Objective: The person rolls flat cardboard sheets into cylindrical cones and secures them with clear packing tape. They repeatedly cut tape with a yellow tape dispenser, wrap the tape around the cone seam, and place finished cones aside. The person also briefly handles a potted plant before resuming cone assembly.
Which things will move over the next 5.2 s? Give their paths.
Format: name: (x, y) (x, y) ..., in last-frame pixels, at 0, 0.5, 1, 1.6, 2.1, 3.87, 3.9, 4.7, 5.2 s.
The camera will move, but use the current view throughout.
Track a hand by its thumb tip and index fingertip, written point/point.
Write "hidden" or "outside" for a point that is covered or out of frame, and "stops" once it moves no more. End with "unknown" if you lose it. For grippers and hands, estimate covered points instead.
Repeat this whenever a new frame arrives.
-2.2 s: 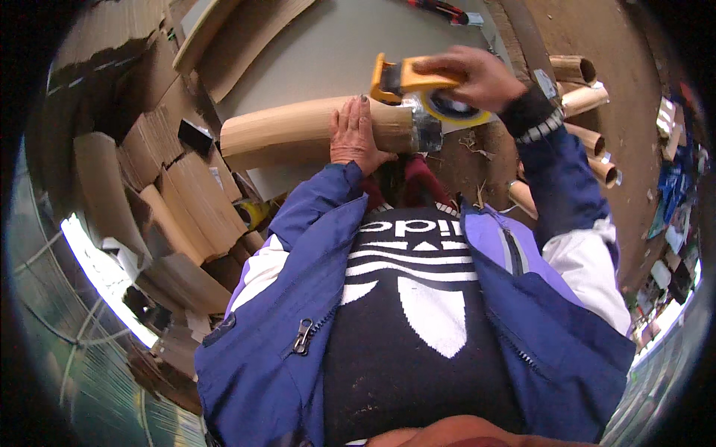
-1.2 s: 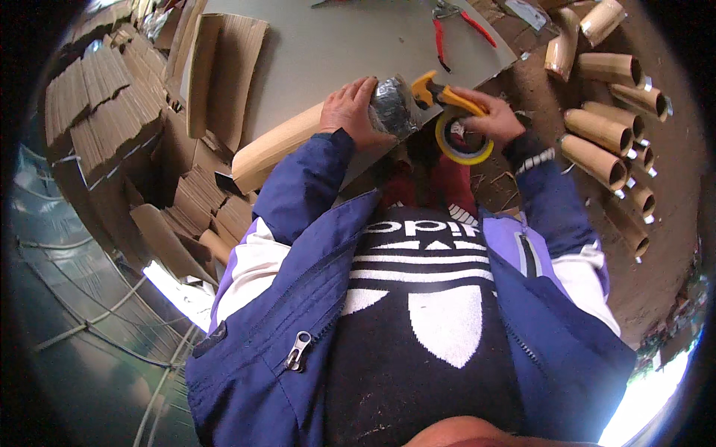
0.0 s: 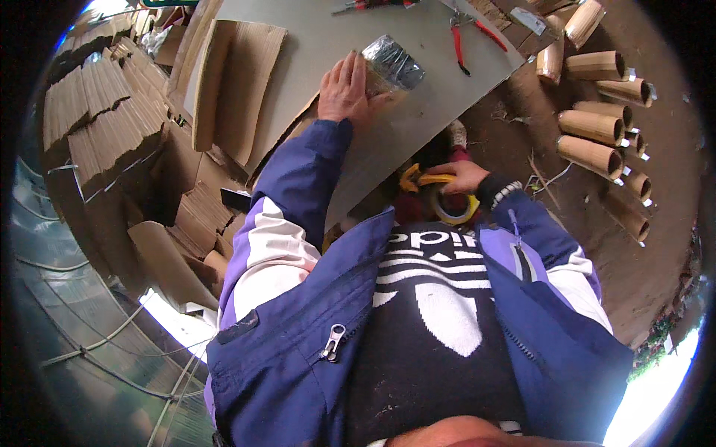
rolled cardboard cone: (330, 112) (344, 120) (323, 136) (265, 223) (407, 282) (401, 187) (399, 187) (387, 252) (361, 243)
yellow tape dispenser: (441, 192) (466, 157) (451, 92) (425, 25) (447, 48) (451, 188) (448, 185) (435, 195) (466, 200)
left hand: (388, 95)/(362, 55) (261, 181)/(261, 159) (254, 189)/(250, 178) (197, 224)/(162, 198) (347, 295)/(364, 285) (368, 218)/(374, 207) (367, 217)/(370, 202) (408, 300)/(421, 291) (355, 302)/(344, 287)
right hand: (443, 193)/(430, 170) (471, 163)/(472, 132) (459, 103)/(473, 72) (439, 31)/outside (475, 60)/outside (489, 197)/(435, 159) (487, 192)/(429, 156) (458, 195)/(391, 171) (496, 217)/(467, 183)

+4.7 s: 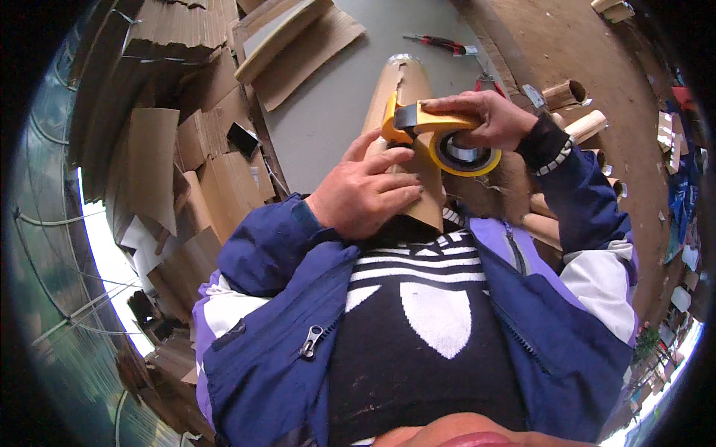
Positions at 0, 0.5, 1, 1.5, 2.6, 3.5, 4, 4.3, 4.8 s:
rolled cardboard cone: (407, 145) (382, 150) (360, 171) (333, 167) (252, 94) (284, 65) (266, 14) (256, 8) (245, 28)
yellow tape dispenser: (445, 132) (453, 175) (379, 125) (427, 172) (395, 107) (429, 97) stops
left hand: (403, 201)/(419, 187) (349, 203)/(347, 185) (333, 205)/(324, 164) (337, 225)/(306, 195) (193, 146)/(191, 138) (197, 52)/(203, 40) (233, 23)/outside (243, 4)/outside outside
right hand: (458, 141)/(425, 107) (471, 198)/(458, 160) (389, 123)/(353, 110) (447, 173)/(417, 158) (400, 113)/(405, 87) (470, 56)/(469, 54) (489, 53)/(489, 52) outside outside

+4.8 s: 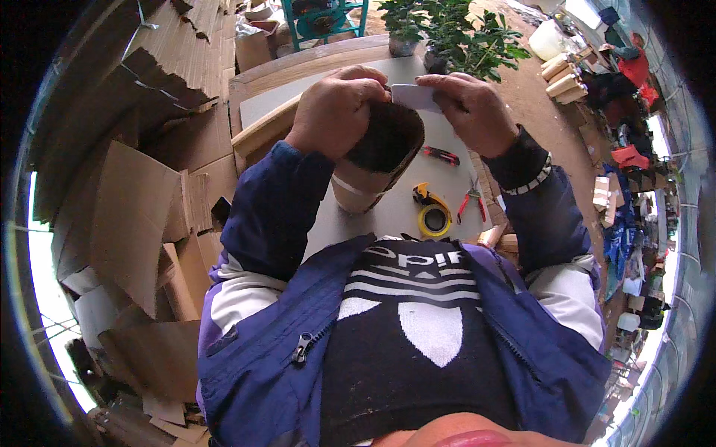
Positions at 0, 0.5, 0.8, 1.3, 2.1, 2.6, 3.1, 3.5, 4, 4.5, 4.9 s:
rolled cardboard cone: (375, 156) (378, 162) (384, 160) (423, 169) (560, 273) (541, 268) (531, 262) (531, 249) stops
yellow tape dispenser: (432, 212) (432, 212) (432, 212) (432, 212) (432, 212) (432, 212) (432, 212) (432, 212) (422, 212) (447, 194) (445, 181)
small white label: (414, 97) (410, 100) (426, 112) (459, 139) (589, 291) (552, 286) (534, 285) hidden hidden hidden hidden
curled corrugated cardboard sheet: (266, 136) (266, 136) (266, 136) (266, 136) (266, 136) (266, 136) (266, 136) (266, 136) (266, 136) (266, 136) (312, 145)
left hand: (359, 99)/(384, 98) (365, 104)/(389, 95) (362, 100)/(385, 69) (354, 108)/(360, 76) (436, 204)/(442, 203) (479, 250)/(480, 245) (468, 261)/(467, 255) (455, 262)/(454, 252) (350, 225)/(350, 218) (322, 171)/(315, 168) (319, 172)/(317, 168)
right hand: (438, 95)/(421, 81) (414, 102)/(419, 94) (411, 101)/(388, 77) (409, 213)/(427, 204) (563, 283)/(568, 290) (529, 274)/(530, 278) (518, 274)/(522, 274) (483, 251)/(482, 247) (426, 224)/(433, 213) (458, 200)/(464, 193) (410, 179)/(405, 166)

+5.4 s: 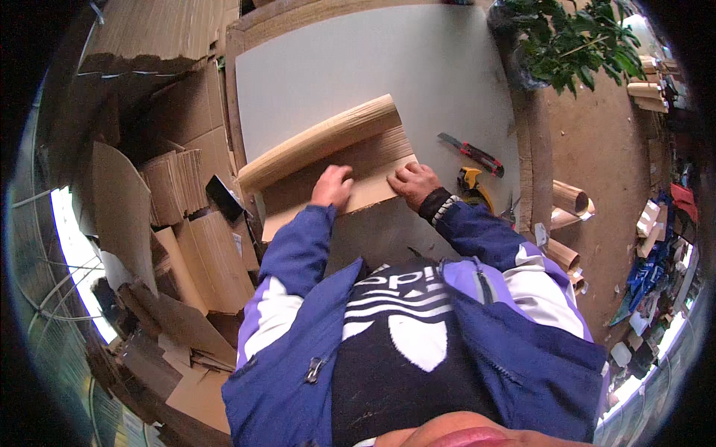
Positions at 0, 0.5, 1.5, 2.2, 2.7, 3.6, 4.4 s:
curled corrugated cardboard sheet: (330, 168) (343, 149) (334, 147) (379, 148) (379, 148) (310, 125) (339, 155)
flat cardboard sheet: (123, 212) (123, 212) (123, 212) (258, 190) (358, 204) (354, 198) (120, 197)
left hand: (351, 182)/(349, 169) (356, 118)/(336, 93) (163, 218)/(175, 206) (320, 254)/(325, 251) (311, 261)/(318, 256) (311, 266)/(318, 262) (148, 288)/(152, 272)
right hand: (402, 189)/(394, 181) (404, 227)/(397, 215) (413, 204)/(407, 191) (374, 198)/(372, 180) (431, 210)/(439, 210) (429, 158)/(437, 159) (429, 177)/(436, 175)

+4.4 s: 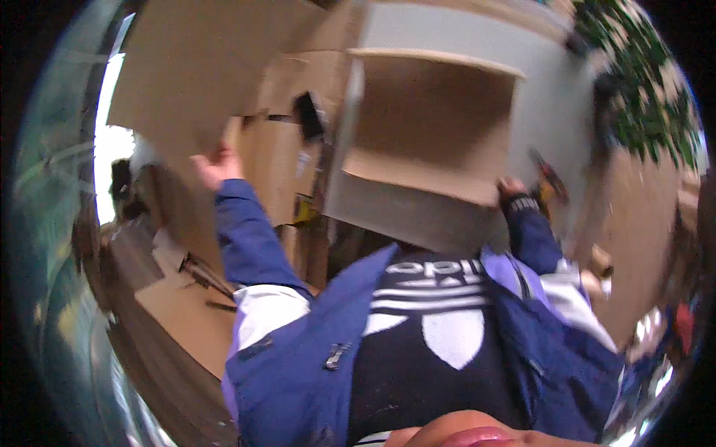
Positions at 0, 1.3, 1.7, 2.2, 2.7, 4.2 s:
flat cardboard sheet: (201, 67) (273, 130) stops
leafy plant in a plastic-wrapped pot: (644, 114) (628, 124) (622, 144) (622, 160) (443, 133) (416, 147)
left hand: (190, 158)/(202, 144) (433, 163)/(415, 143) (442, 161)/(428, 148) (444, 161)/(429, 150) (452, 204)/(450, 198) (492, 210)/(500, 213)
right hand: (495, 183)/(500, 184) (596, 153)/(600, 146) (590, 154)/(592, 148) (591, 175)/(591, 167) (514, 162)/(510, 144) (484, 169)/(498, 148)

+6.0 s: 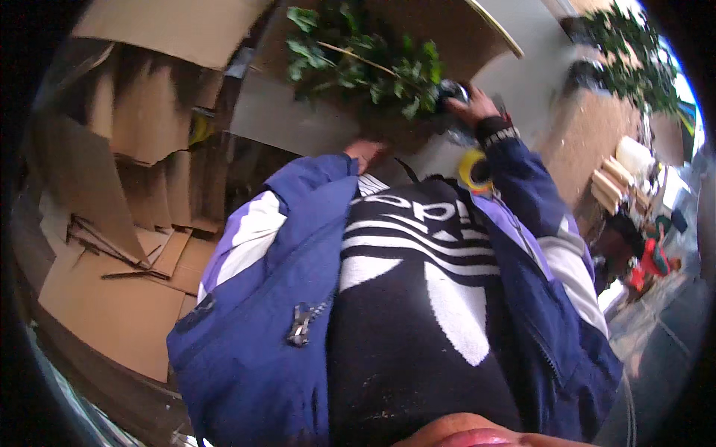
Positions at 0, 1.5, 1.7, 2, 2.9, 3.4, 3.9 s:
curled corrugated cardboard sheet: (392, 45) (397, 28) (376, 59) (379, 55) (380, 32) (375, 33) (378, 25)
leafy plant in a plastic-wrapped pot: (378, 69) (379, 70) (370, 81) (369, 84) (382, 54) (386, 38) (400, 19)
left hand: (387, 152)/(389, 151) (415, 146)/(413, 143) (410, 135)/(419, 136) (410, 137)/(416, 135) (440, 114)/(460, 86) (450, 94)/(465, 70) (437, 96)/(463, 73)
right hand: (446, 101)/(460, 85) (447, 113)/(461, 91) (436, 114)/(458, 92) (424, 149)/(454, 108) (444, 115)/(455, 71) (438, 121)/(470, 84) (440, 105)/(471, 72)

